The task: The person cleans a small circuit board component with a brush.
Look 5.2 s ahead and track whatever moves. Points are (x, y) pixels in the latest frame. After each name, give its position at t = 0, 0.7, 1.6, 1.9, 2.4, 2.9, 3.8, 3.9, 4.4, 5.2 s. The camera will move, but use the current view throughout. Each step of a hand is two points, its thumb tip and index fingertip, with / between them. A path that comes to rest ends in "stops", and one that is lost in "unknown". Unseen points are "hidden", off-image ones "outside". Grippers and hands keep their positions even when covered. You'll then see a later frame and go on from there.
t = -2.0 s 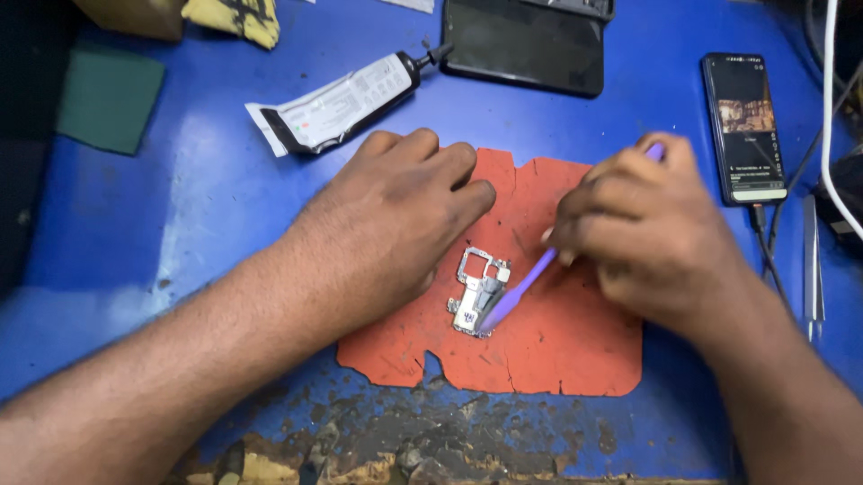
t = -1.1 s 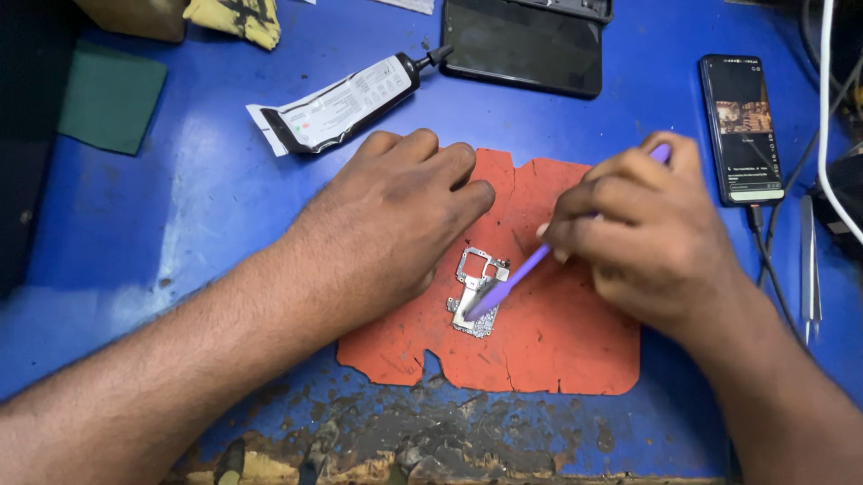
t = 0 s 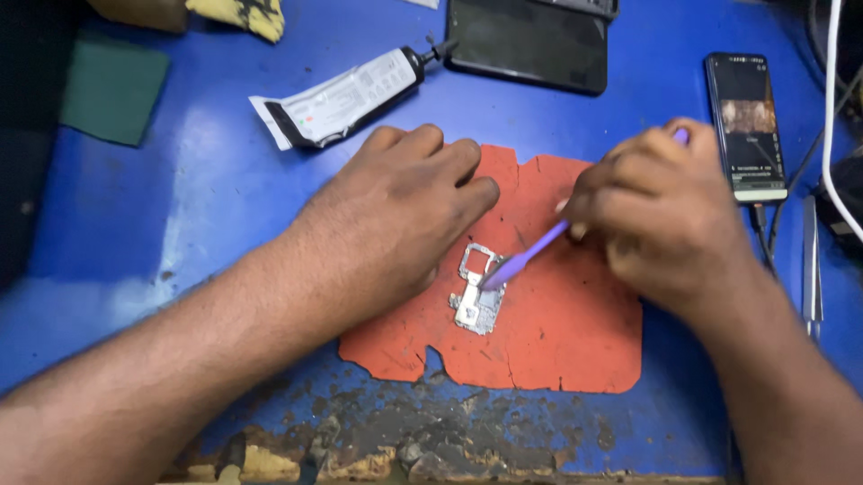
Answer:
purple toothbrush: (561, 226) (564, 224) (555, 238) (567, 241) (573, 232) (569, 233) (555, 247) (549, 258) (551, 254) (556, 250)
right hand: (601, 207)/(573, 218) (602, 205)/(587, 217) (585, 214)/(570, 226) (608, 222)/(584, 233) (604, 215)/(592, 230) (599, 212)/(580, 225) (581, 230)/(570, 239) (585, 235)/(566, 248) (579, 229)/(563, 245) (587, 229)/(570, 239)

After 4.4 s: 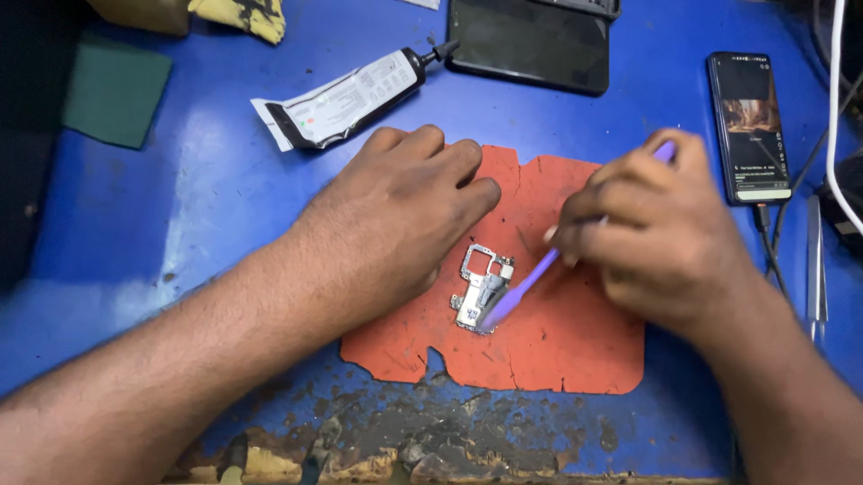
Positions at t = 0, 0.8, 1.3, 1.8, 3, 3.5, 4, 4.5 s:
purple toothbrush: (553, 255) (558, 251) (564, 232) (551, 245) (541, 258) (561, 235) (550, 243) (548, 246)
right hand: (581, 229)/(565, 246) (589, 229)/(572, 240) (594, 214)/(574, 222) (586, 226)/(562, 238) (579, 236)/(556, 252) (594, 216)/(568, 227) (574, 232)/(563, 235) (572, 237)/(561, 235)

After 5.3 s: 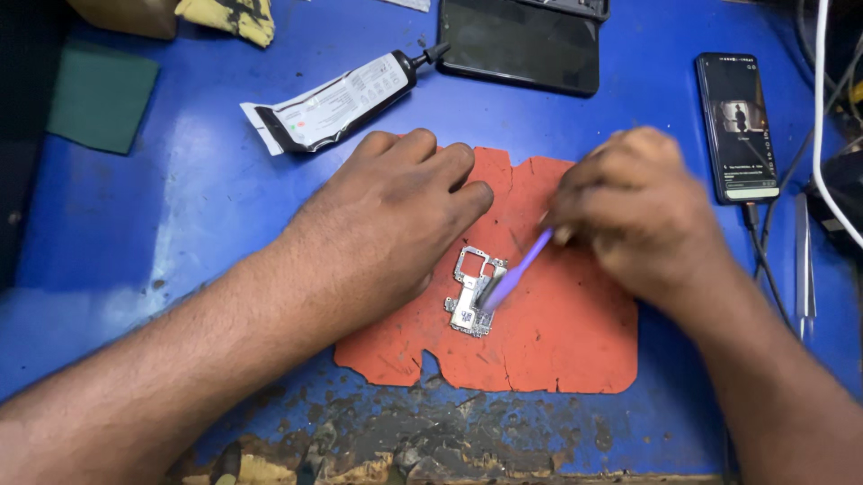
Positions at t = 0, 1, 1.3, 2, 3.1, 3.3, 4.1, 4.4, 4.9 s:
purple toothbrush: (546, 236) (559, 211) (554, 218) (538, 239) (591, 217) (535, 269) (477, 273) (444, 323) (454, 321)
left hand: (434, 231)/(463, 211) (434, 230)/(463, 210) (430, 235)/(462, 212) (430, 235)/(456, 219) (492, 230)/(521, 170) (559, 281)/(629, 220) (420, 284)/(442, 268) (392, 334)/(410, 324) (409, 337)/(413, 323)
right hand: (570, 215)/(560, 226) (583, 190)/(569, 194) (575, 198)/(563, 201) (580, 222)/(563, 238) (597, 204)/(591, 199) (563, 238)/(561, 245) (676, 172)/(664, 145) (599, 193)/(587, 179) (590, 205)/(567, 184)

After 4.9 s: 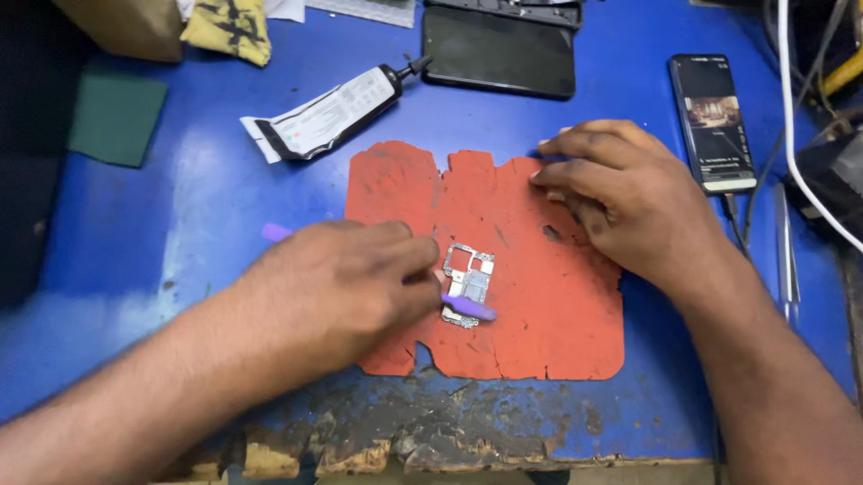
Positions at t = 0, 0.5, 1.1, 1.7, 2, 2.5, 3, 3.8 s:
purple toothbrush: (442, 298) (447, 304) (436, 285) (453, 295) (440, 261) (435, 249) (428, 248) (437, 254)
left hand: (401, 313)/(405, 300) (419, 316)/(414, 305) (399, 293)/(408, 283) (416, 305)/(420, 298) (404, 274)/(418, 257) (401, 263)/(407, 247) (384, 266)/(396, 250) (388, 269)/(399, 259)
right hand: (567, 194)/(544, 175) (552, 198)/(543, 178) (552, 197)/(543, 176) (541, 203)/(534, 181) (548, 201)/(542, 179) (552, 198)/(543, 176) (547, 196)/(538, 177) (563, 192)/(550, 178)

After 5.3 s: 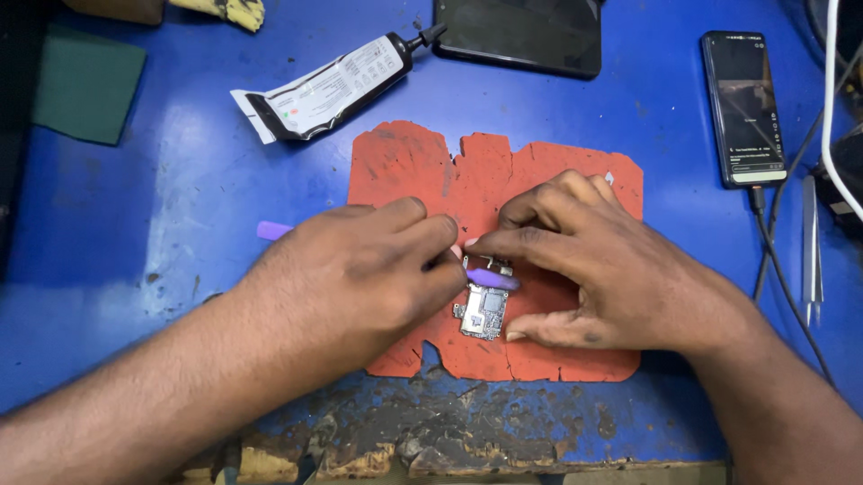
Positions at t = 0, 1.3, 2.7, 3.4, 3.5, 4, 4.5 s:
purple toothbrush: (464, 272) (443, 254) (449, 276) (447, 268) (460, 285) (455, 283) (465, 278)
small phone circuit board: (485, 296) (486, 268) stops
left hand: (419, 303)/(426, 286) (393, 286)/(408, 267) (397, 298)/(407, 280) (396, 285)/(412, 270) (413, 308)/(423, 291) (406, 303)/(423, 288) (424, 301)/(430, 281)
right hand: (516, 342)/(478, 249) (504, 315)/(491, 215) (506, 338)/(489, 218) (531, 293)/(506, 214) (528, 291)/(502, 215) (560, 223)/(523, 190) (563, 223)/(522, 193)

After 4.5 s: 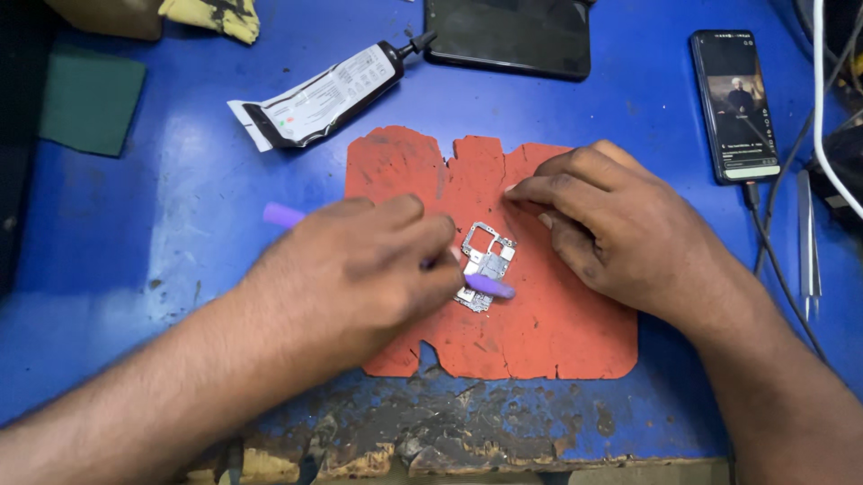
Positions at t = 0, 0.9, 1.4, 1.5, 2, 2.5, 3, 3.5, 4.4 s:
purple toothbrush: (461, 279) (454, 246) (475, 261) (449, 246) (474, 255) (476, 265) (478, 270) (457, 249) (481, 284)
left hand: (422, 302)/(428, 282) (414, 274)/(432, 252) (435, 287)/(438, 271) (405, 274)/(414, 254) (429, 277)/(444, 262) (432, 291)/(435, 278) (432, 296)/(447, 278) (411, 270)/(429, 248) (430, 306)/(439, 292)

